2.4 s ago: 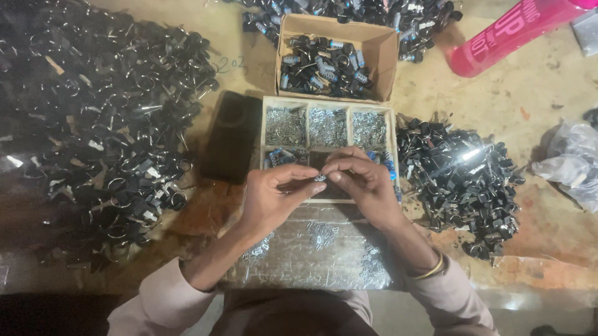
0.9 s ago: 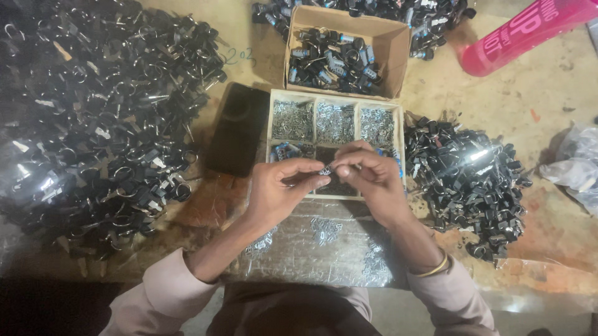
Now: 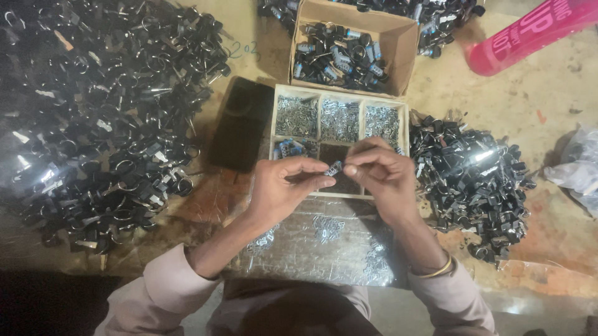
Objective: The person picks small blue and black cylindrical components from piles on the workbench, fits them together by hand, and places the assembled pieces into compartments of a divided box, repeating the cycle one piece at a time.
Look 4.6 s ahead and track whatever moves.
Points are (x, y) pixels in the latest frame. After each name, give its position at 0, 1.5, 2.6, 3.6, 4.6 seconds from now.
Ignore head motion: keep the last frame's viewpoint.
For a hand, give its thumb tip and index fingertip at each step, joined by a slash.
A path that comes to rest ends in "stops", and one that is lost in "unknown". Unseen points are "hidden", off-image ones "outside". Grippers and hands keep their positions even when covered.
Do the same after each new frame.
blue-capped lock cylinder: (335, 169) (335, 167) (332, 169) (332, 169) (287, 275)
left hand: (327, 181)/(324, 167) (324, 176)/(324, 164) (326, 177)/(325, 166) (325, 177)/(324, 167) (280, 286)/(273, 276)
right hand: (346, 171)/(346, 163) (348, 168)/(345, 159) (343, 169)/(340, 163) (380, 191)/(378, 181) (317, 302)/(330, 262)

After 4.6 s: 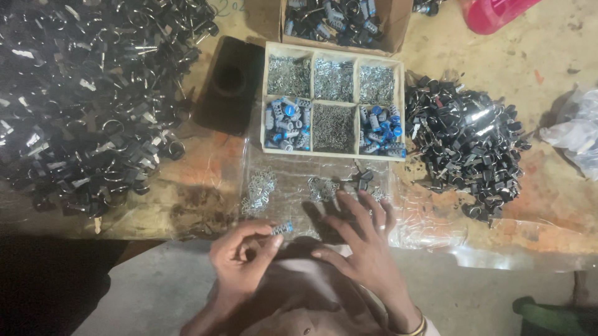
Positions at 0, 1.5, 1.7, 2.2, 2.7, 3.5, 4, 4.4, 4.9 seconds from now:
blue-capped lock cylinder: (282, 229) (316, 240) (319, 243) (302, 236) (302, 232) (272, 233) (274, 232) (265, 232) (288, 236)
left hand: (275, 240)/(268, 229) (311, 253)/(308, 239) (313, 256)/(309, 242) (297, 249)/(293, 235) (298, 246)/(294, 231) (268, 246)/(264, 234) (271, 246)/(265, 231) (263, 244)/(256, 229) (284, 247)/(280, 231)
right hand: (313, 253)/(325, 214) (326, 250)/(327, 241) (347, 249)/(348, 230) (339, 251)/(345, 229) (326, 247)/(325, 239) (288, 232)/(279, 208) (295, 248)/(300, 219) (274, 244)/(275, 196) (316, 249)/(312, 242)

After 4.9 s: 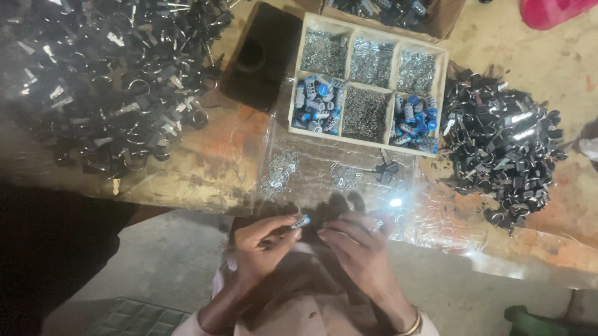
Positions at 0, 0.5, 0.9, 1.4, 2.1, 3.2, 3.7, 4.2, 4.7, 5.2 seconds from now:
blue-capped lock cylinder: (301, 222) (322, 221) (324, 221) (316, 218) (322, 221) (313, 218) (315, 217) (316, 217) (289, 208) (317, 214)
left hand: (295, 232)/(293, 216) (314, 232)/(315, 215) (315, 232)/(316, 219) (307, 230)/(307, 214) (314, 231)/(314, 217) (303, 232)/(303, 215) (308, 230)/(308, 213) (306, 228)/(308, 215) (282, 221)/(279, 205) (306, 227)/(308, 212)
right hand: (328, 239)/(325, 232) (337, 229)/(341, 220) (330, 233)/(332, 221) (330, 223)/(345, 195) (333, 234)/(337, 225) (356, 251)/(357, 240) (330, 232)/(329, 226) (318, 229)/(322, 217) (310, 234)/(308, 226) (322, 228)/(333, 207)

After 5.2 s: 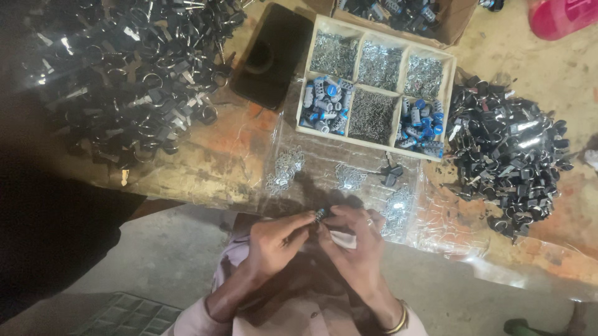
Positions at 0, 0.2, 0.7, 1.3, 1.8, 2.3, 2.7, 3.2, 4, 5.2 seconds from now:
blue-capped lock cylinder: (319, 216) (320, 217) (320, 234) (325, 222) (342, 289) hidden hidden hidden hidden hidden
black-headed keys on a ring: (391, 173) (391, 173) (398, 173) (365, 220) hidden hidden hidden hidden hidden hidden
black-headed keys on a ring: hidden hidden hidden hidden hidden hidden hidden (476, 201) (425, 172) hidden
left hand: (306, 229)/(309, 214) (309, 230)/(313, 220) (319, 237)/(321, 226) (318, 222)/(322, 212) (329, 247)/(325, 234) (333, 246)/(333, 227) (345, 220)/(347, 206) (400, 132)/(408, 120) (411, 123)/(427, 113) (383, 113)/(391, 96)
right hand: (324, 231)/(335, 210) (323, 232)/(335, 210) (375, 195)/(386, 176) (359, 226)/(362, 213) (363, 277)/(363, 277) (470, 189)/(484, 176) (473, 197)/(478, 188) (464, 193)/(469, 191) (409, 168)/(416, 157) (395, 116)/(389, 94)

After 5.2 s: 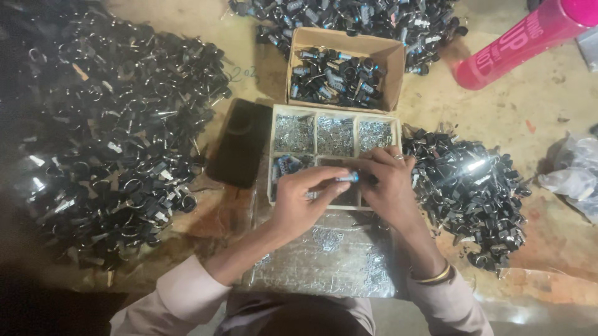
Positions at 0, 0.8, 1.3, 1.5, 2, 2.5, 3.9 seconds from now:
blue-capped lock cylinder: (347, 177) (331, 174) (330, 180) (331, 177) (330, 174) (330, 175) (327, 185)
left hand: (344, 186)/(347, 171) (325, 186)/(325, 170) (328, 190)/(325, 175) (327, 187)/(324, 173) (326, 185)/(324, 171) (325, 186)/(323, 172) (327, 191)/(324, 178)
right hand: (359, 180)/(349, 164) (349, 175)/(349, 164) (339, 183)/(335, 177) (345, 183)/(340, 168) (348, 177)/(347, 171) (346, 180)/(344, 170) (336, 186)/(328, 182)

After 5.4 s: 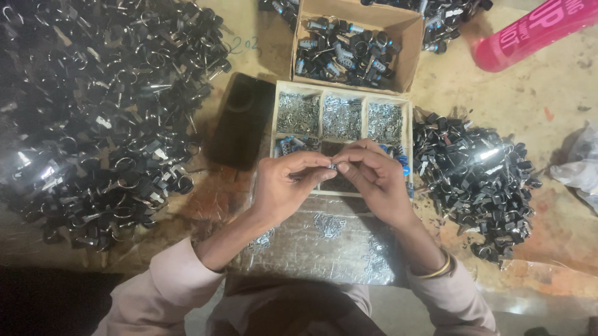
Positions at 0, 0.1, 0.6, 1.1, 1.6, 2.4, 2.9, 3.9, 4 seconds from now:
blue-capped lock cylinder: (333, 166) (333, 166) (336, 167) (333, 168) (337, 167) (337, 164) (323, 202) (309, 279) (308, 278)
left hand: (329, 173)/(328, 161) (329, 173)/(328, 161) (330, 173)/(330, 162) (329, 173)/(329, 163) (329, 173)/(330, 162) (329, 171)/(328, 161) (313, 212)/(311, 198) (299, 290)/(297, 275) (299, 287)/(297, 274)
right hand: (342, 170)/(336, 162) (344, 170)/(341, 161) (347, 168)/(341, 163) (344, 171)/(338, 164) (349, 168)/(345, 161) (373, 187)/(368, 175) (366, 254)/(374, 245) (348, 305)/(348, 300) (342, 298)/(344, 293)

